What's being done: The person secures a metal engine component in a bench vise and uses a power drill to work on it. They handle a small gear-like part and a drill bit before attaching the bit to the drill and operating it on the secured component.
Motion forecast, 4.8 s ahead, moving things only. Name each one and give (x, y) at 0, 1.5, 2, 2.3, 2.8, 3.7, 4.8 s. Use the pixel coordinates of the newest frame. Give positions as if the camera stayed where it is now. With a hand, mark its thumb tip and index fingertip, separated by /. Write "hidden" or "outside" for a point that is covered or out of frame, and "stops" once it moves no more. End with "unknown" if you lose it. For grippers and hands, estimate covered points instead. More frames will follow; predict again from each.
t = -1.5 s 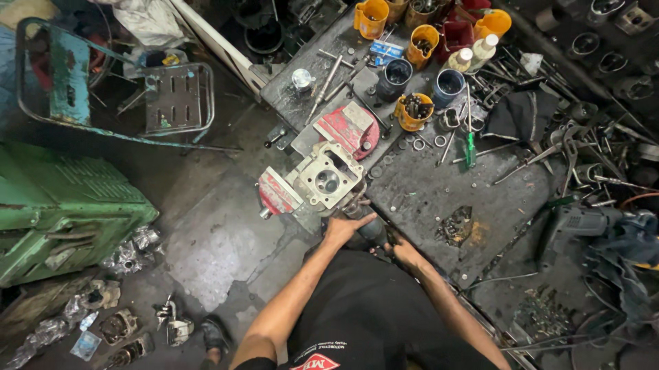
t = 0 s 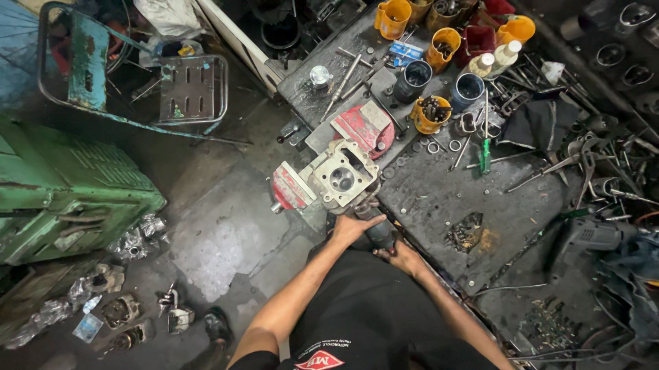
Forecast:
right hand: (376, 252)/(386, 234) (384, 245)/(384, 232) (386, 244)/(382, 241) (388, 248)/(387, 233) stops

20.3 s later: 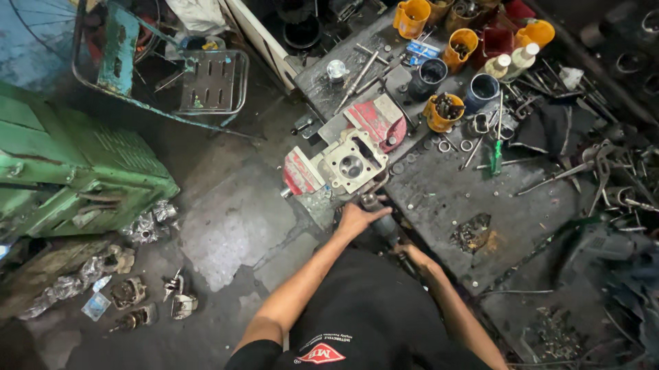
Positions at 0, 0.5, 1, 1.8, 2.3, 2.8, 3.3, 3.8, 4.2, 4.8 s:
dark grey power drill: (385, 226) (381, 224) (382, 229) (383, 223) (378, 225) (370, 217) (373, 224) stops
left hand: (389, 212)/(379, 192) (386, 218)/(370, 198) (383, 219)/(373, 201) (362, 231)/(362, 218) (365, 216)/(363, 200) (379, 210)/(368, 202) (372, 215)/(356, 200) (373, 216)/(358, 202) (374, 218)/(365, 213) (374, 212)/(360, 217)
right hand: (390, 250)/(388, 244) (390, 247)/(385, 237) (386, 250)/(386, 253) (387, 248)/(386, 251) (378, 248)/(382, 251) (370, 243)/(372, 244) (370, 246)/(369, 244) (371, 249)/(372, 246) (378, 252)/(378, 245) (384, 249)/(382, 246)

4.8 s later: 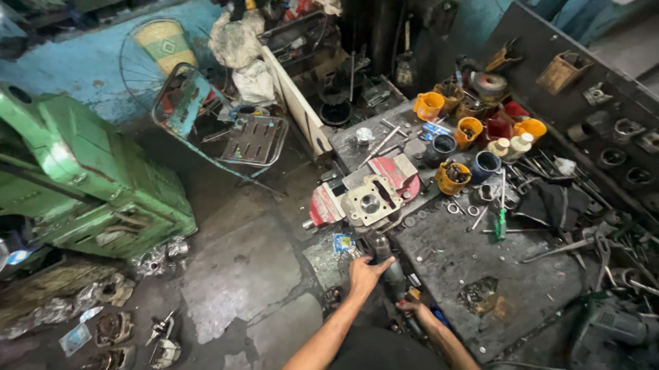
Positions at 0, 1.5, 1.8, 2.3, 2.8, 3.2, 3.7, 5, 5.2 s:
right hand: (397, 299)/(395, 298) (397, 302)/(397, 300) (397, 302)/(396, 300) (395, 299)/(393, 293) (396, 302)/(395, 300) (388, 291)/(383, 290) (380, 290)/(380, 288) (399, 300)/(395, 300) (400, 300)/(396, 296)

